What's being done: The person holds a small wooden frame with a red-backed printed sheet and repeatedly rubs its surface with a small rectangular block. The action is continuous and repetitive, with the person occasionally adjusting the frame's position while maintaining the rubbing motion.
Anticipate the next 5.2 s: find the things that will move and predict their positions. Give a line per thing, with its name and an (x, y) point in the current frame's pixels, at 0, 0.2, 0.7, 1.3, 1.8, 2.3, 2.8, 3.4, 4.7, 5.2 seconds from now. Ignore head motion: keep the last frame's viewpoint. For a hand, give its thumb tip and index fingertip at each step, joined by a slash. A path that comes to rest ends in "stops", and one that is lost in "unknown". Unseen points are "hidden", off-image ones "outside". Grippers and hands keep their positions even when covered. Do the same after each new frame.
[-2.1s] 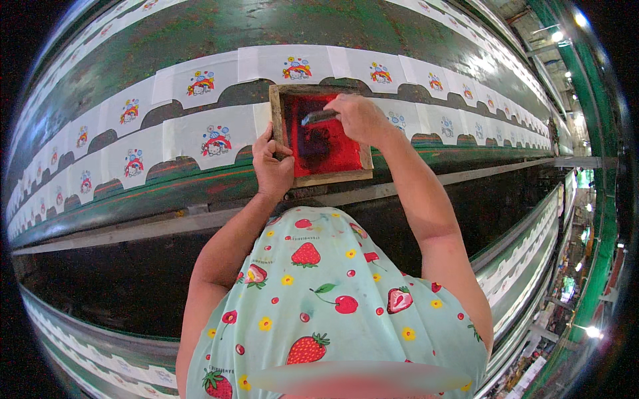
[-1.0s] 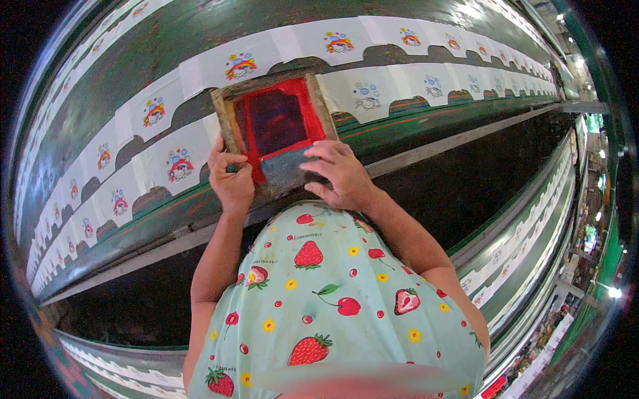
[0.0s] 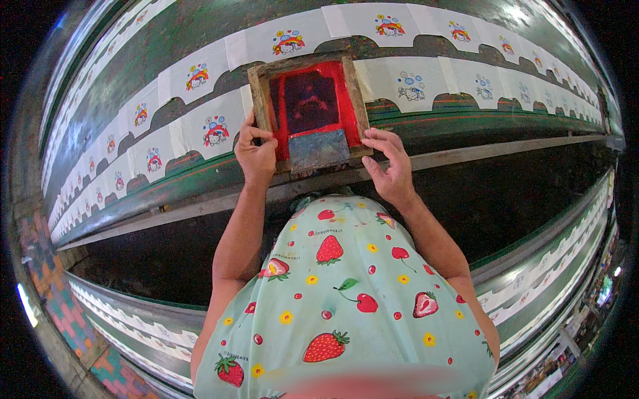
wooden screen-printing frame with red ink: (310, 113) (309, 113) (314, 113) (316, 111) (318, 111) (315, 110) (335, 103) (405, 95) stops
small gray-blue rectangular squeegee: (318, 151) (320, 151) (318, 148) (318, 127) (309, 75) (318, 146) (345, 146) (410, 133) (417, 131) (406, 62)
left hand: (272, 140)/(268, 138) (272, 140)/(269, 138) (275, 140)/(274, 138) (282, 139)/(282, 138) (284, 139)/(284, 139) (282, 139)/(282, 139) (296, 132)/(294, 132) (358, 119)/(357, 116) (372, 117)/(372, 116) (369, 111)/(373, 108)
right hand: (365, 158)/(365, 141) (360, 164)/(356, 150) (332, 161)/(318, 148) (343, 125)/(327, 120) (330, 77)/(313, 70) (333, 159)/(318, 142) (389, 142)/(392, 125) (450, 144)/(455, 127) (434, 139)/(422, 128) (426, 65)/(410, 57)

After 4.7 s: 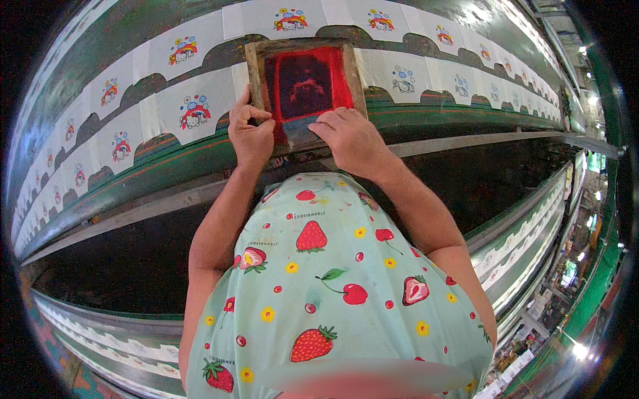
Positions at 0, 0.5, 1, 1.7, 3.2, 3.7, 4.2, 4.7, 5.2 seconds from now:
wooden screen-printing frame with red ink: (307, 95) (309, 94) (305, 95) (333, 89) (388, 89) (392, 89) (398, 90) (394, 90) (421, 86)
small gray-blue rectangular squeegee: (310, 133) (305, 57) (306, 111) (341, 132) (407, 124) (409, 110) (399, 67) (404, 124) (428, 123)
left hand: (267, 119)/(265, 119) (264, 113)/(268, 110) (265, 114)/(266, 98) (281, 113)/(286, 103) (354, 104)/(355, 100) (360, 107)/(362, 102) (364, 109)/(368, 107) (360, 108)/(366, 103) (385, 104)/(393, 102)
right hand: (330, 140)/(317, 129) (328, 59)/(311, 51) (326, 122)/(311, 108) (379, 135)/(383, 119) (410, 142)/(411, 126) (424, 112)/(414, 107) (417, 74)/(404, 63) (414, 138)/(406, 121) (452, 129)/(455, 117)

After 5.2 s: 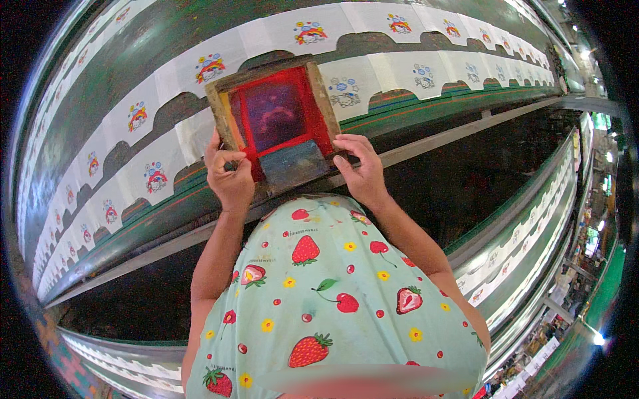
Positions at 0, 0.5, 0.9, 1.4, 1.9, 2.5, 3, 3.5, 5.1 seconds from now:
wooden screen-printing frame with red ink: (274, 122) (335, 105) (330, 104) (330, 102) (340, 102) (341, 104) (334, 100) (401, 85) (429, 86)
small gray-blue rectangular squeegee: (294, 165) (357, 143) (348, 144) (357, 139) (343, 95) (350, 122) (360, 139) (423, 120) (422, 78)
left hand: (240, 160)/(241, 157) (301, 132)/(302, 130) (300, 134)/(298, 132) (299, 130)/(299, 127) (310, 131)/(309, 129) (312, 131)/(314, 130) (304, 130)/(305, 126) (377, 104)/(380, 100) (536, 149)/(545, 130)
right hand: (336, 159)/(336, 142) (398, 146)/(399, 129) (415, 148)/(415, 141) (371, 159)/(368, 144) (366, 92)/(353, 88) (370, 128)/(353, 116) (382, 150)/(381, 131) (448, 124)/(451, 109) (440, 79)/(429, 74)

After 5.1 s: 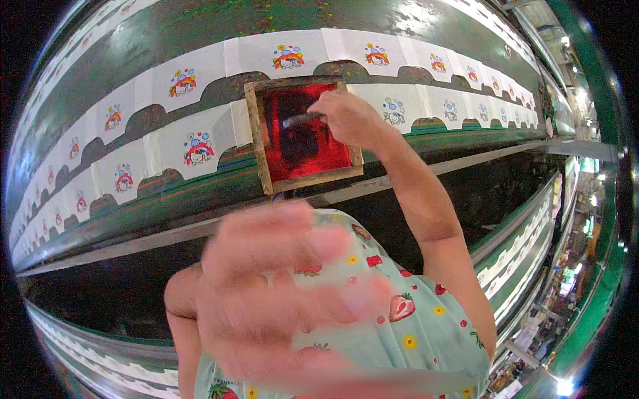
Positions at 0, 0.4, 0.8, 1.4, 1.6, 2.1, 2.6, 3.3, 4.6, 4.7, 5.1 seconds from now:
wooden screen-printing frame with red ink: (303, 133) (303, 133) (303, 128) (299, 126) (318, 118) (383, 115) (379, 116) (384, 116) (383, 117) (383, 116) (414, 110)
small gray-blue rectangular squeegee: (303, 119) (296, 93) (304, 152) (311, 168) (330, 163) (394, 150) (384, 150) (398, 148) (397, 147) (397, 148) (424, 145)
left hand: (314, 273)/(321, 248) (429, 318)/(446, 297) (263, 164)/(264, 144) (261, 152)/(262, 137) (279, 147)/(283, 137) (348, 132)/(352, 124) (348, 133)/(349, 127) (357, 137)/(359, 133) (355, 136)/(357, 134) (354, 135)/(356, 133) (387, 128)/(392, 125)
right hand: (329, 119)/(314, 113) (326, 97)/(305, 89) (318, 162)/(306, 148) (347, 168)/(349, 151) (371, 168)/(373, 152) (424, 161)/(428, 147) (437, 156)/(438, 150) (409, 161)/(402, 148) (407, 159)/(398, 147) (406, 164)/(400, 151) (447, 148)/(450, 136)

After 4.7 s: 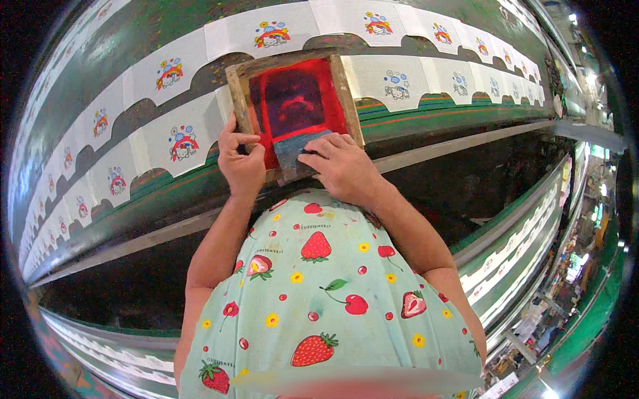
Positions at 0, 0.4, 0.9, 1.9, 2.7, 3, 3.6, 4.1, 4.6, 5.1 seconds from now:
wooden screen-printing frame with red ink: (295, 112) (339, 97) (391, 94) (386, 93) (395, 91) (394, 91) (402, 91) (452, 91) (454, 91) (442, 90)
small gray-blue rectangular squeegee: (303, 155) (349, 143) (397, 129) (404, 128) (393, 88) (403, 126) (410, 129) (457, 121) (458, 120) (464, 121)
left hand: (255, 143)/(255, 141) (295, 127)/(297, 125) (346, 114)/(346, 110) (353, 117)/(354, 114) (362, 115)/(366, 114) (362, 114)/(363, 100) (364, 113)/(369, 106) (421, 104)/(425, 101) stops
right hand: (319, 173)/(306, 158) (390, 143)/(394, 127) (434, 139)/(438, 123) (418, 139)/(408, 128) (414, 95)/(400, 85) (420, 136)/(407, 124) (443, 133)/(445, 119) (478, 131)/(481, 119) (485, 129)/(489, 122) (470, 131)/(467, 120)

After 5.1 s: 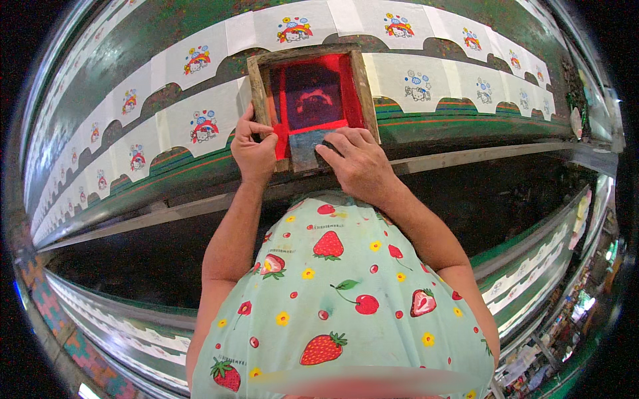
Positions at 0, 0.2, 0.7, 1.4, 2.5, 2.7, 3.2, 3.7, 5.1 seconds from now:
wooden screen-printing frame with red ink: (313, 106) (314, 106) (318, 105) (317, 106) (412, 96) (415, 95) (404, 96) (416, 95) (424, 94)
small gray-blue rectangular squeegee: (316, 150) (320, 149) (310, 73) (318, 144) (421, 138) (422, 138) (423, 137) (413, 66) (432, 137)
left hand: (271, 133)/(268, 131) (274, 134)/(271, 133) (281, 134)/(278, 132) (280, 134)/(278, 131) (370, 119)/(370, 114) (368, 119)/(368, 115) (370, 121)/(369, 116) (383, 120)/(384, 116) (383, 117)/(387, 113)
right hand: (332, 164)/(322, 148) (339, 161)/(329, 148) (338, 72)/(322, 66) (336, 156)/(321, 143) (458, 142)/(460, 129) (460, 143)/(463, 132) (432, 150)/(428, 138) (436, 71)/(425, 62) (462, 140)/(467, 126)

